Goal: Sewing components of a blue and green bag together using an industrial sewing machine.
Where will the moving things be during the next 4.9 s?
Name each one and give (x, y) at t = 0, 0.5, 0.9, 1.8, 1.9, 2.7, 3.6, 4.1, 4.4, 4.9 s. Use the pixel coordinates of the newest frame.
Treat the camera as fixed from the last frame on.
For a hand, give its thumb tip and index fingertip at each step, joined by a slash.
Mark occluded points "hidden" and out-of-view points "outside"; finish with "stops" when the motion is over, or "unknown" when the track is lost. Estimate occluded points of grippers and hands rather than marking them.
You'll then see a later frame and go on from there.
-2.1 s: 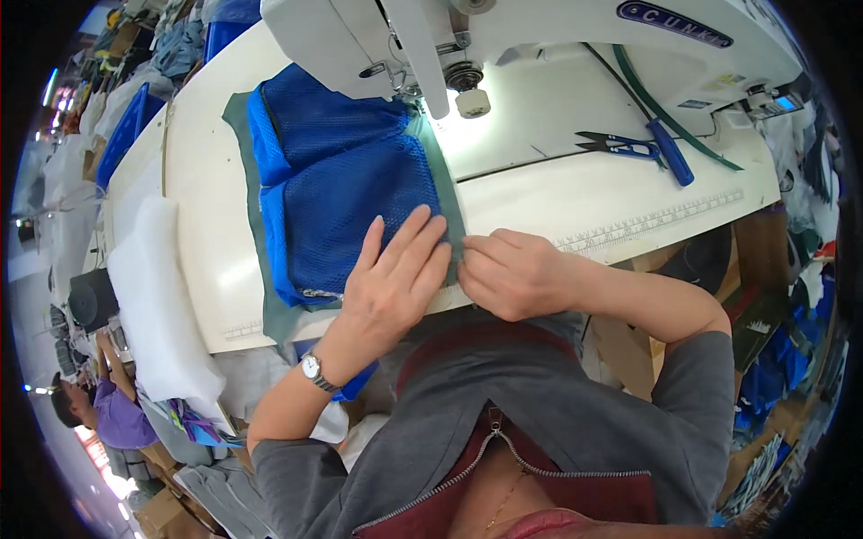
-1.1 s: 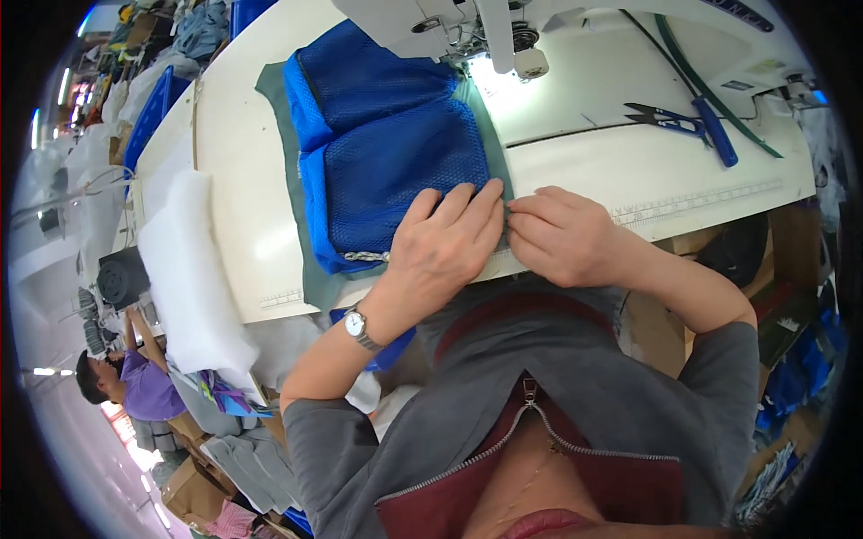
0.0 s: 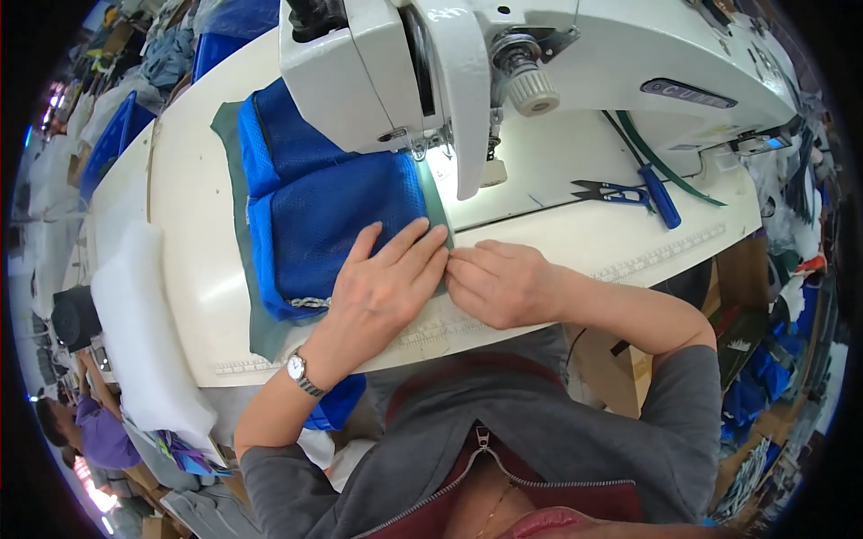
blue and green mesh pocket panel: (330, 182) (288, 158) (311, 159) (307, 157) (308, 147) (302, 143) (305, 148) (300, 145) (287, 135) (280, 142)
left hand: (421, 281)/(435, 249) (404, 232)/(422, 204) (401, 252)/(417, 229) (412, 238)/(418, 222) (414, 234)/(421, 221) (410, 225)/(412, 213) (416, 248)/(424, 227) (402, 247)/(420, 226) (394, 226)/(414, 203) (404, 210)/(419, 183)
right hand: (469, 292)/(462, 279) (455, 240)/(457, 236) (465, 228)/(452, 217) (472, 223)/(453, 230) (473, 225)/(449, 228) (474, 225)/(449, 217) (472, 228)/(455, 226) (470, 214)/(440, 213) (458, 196)/(440, 194) (455, 184)/(443, 176)

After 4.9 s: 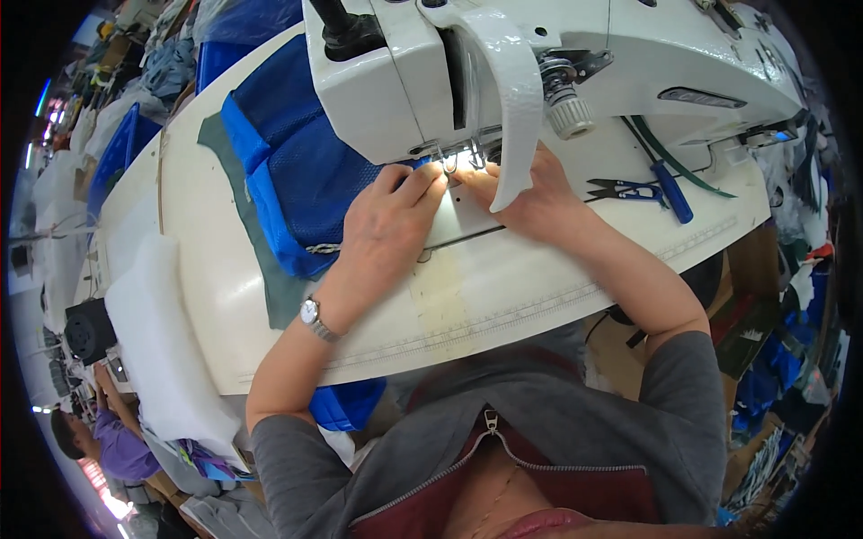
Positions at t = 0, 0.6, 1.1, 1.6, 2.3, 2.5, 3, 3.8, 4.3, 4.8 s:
blue and green mesh pocket panel: (297, 148) (254, 185) (228, 311) (266, 285) (276, 312) (246, 369) (132, 421) (146, 477) (247, 352) (251, 359)
left hand: (426, 211)/(440, 184) (394, 202)/(388, 160) (308, 320)/(321, 300) (403, 366)/(397, 341) (383, 377)/(378, 369) (339, 388)/(336, 379) (98, 350)/(97, 340) (221, 457)/(212, 424) (381, 381)/(352, 350) (355, 368)/(350, 352)
right hand: (475, 184)/(463, 176) (499, 179)/(478, 168) (526, 203)/(505, 193) (431, 299)/(389, 271) (429, 231)/(409, 222) (412, 235)/(384, 229) (179, 167)/(187, 158) (332, 215)/(311, 218) (403, 322)/(367, 297) (498, 257)/(493, 228)

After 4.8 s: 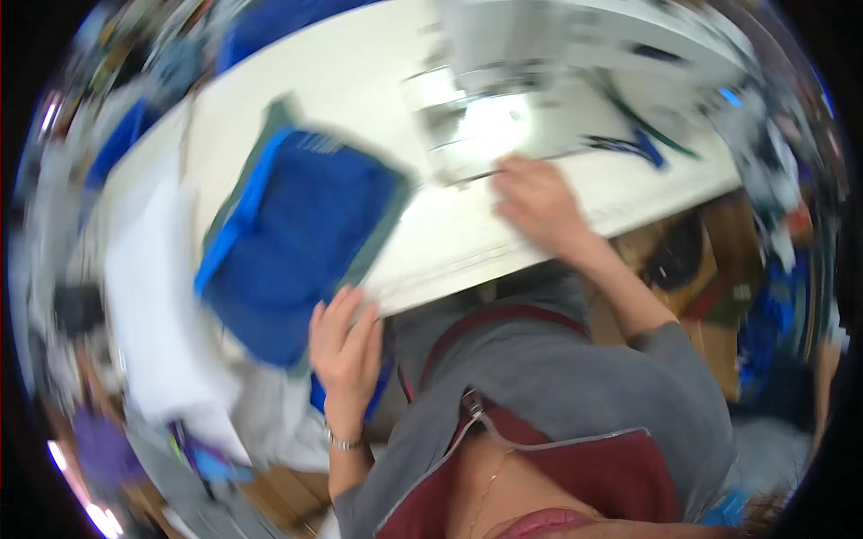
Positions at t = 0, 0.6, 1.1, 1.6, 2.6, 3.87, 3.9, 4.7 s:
blue and green mesh pocket panel: (303, 243) (413, 323) (507, 382) (507, 382) hidden (286, 252) (288, 250) (264, 46)
left hand: (374, 327)/(371, 305) (439, 247)/(491, 192) (433, 223)/(495, 179) (433, 224)/(499, 190) (454, 247)/(498, 203) (231, 230)/(210, 220) (238, 223)/(216, 216) (176, 102)/(192, 99)
right hand: (502, 208)/(495, 181) (567, 275)/(568, 266) (591, 316)/(588, 307) (597, 300)/(597, 290) (613, 303)/(606, 301) (458, 248)/(445, 232) (438, 241)/(419, 221) (423, 224)/(410, 215)

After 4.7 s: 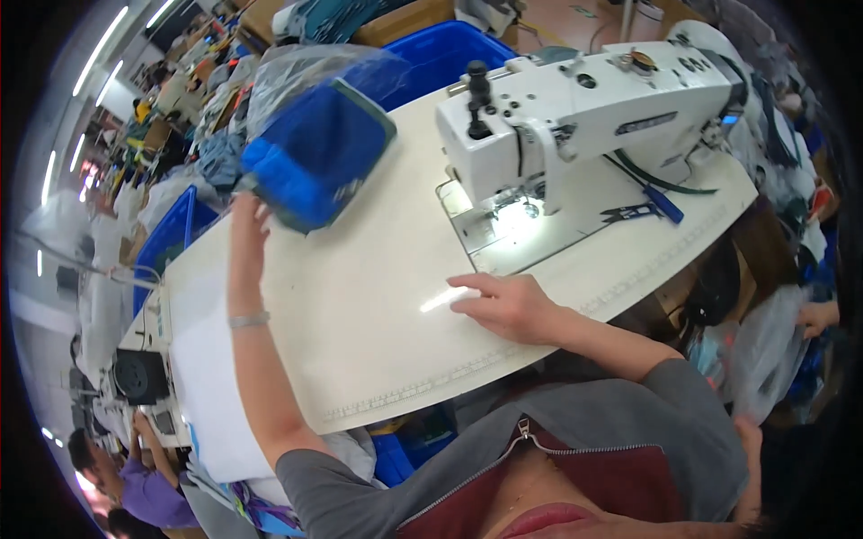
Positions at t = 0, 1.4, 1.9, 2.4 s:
left hand: (243, 200)/(256, 194) (301, 227)/(293, 212) (306, 229)/(296, 214) (311, 229)/(302, 214)
right hand: (474, 314)/(462, 307) (573, 378)/(573, 376) (568, 380)/(569, 378) (632, 382)/(637, 378)

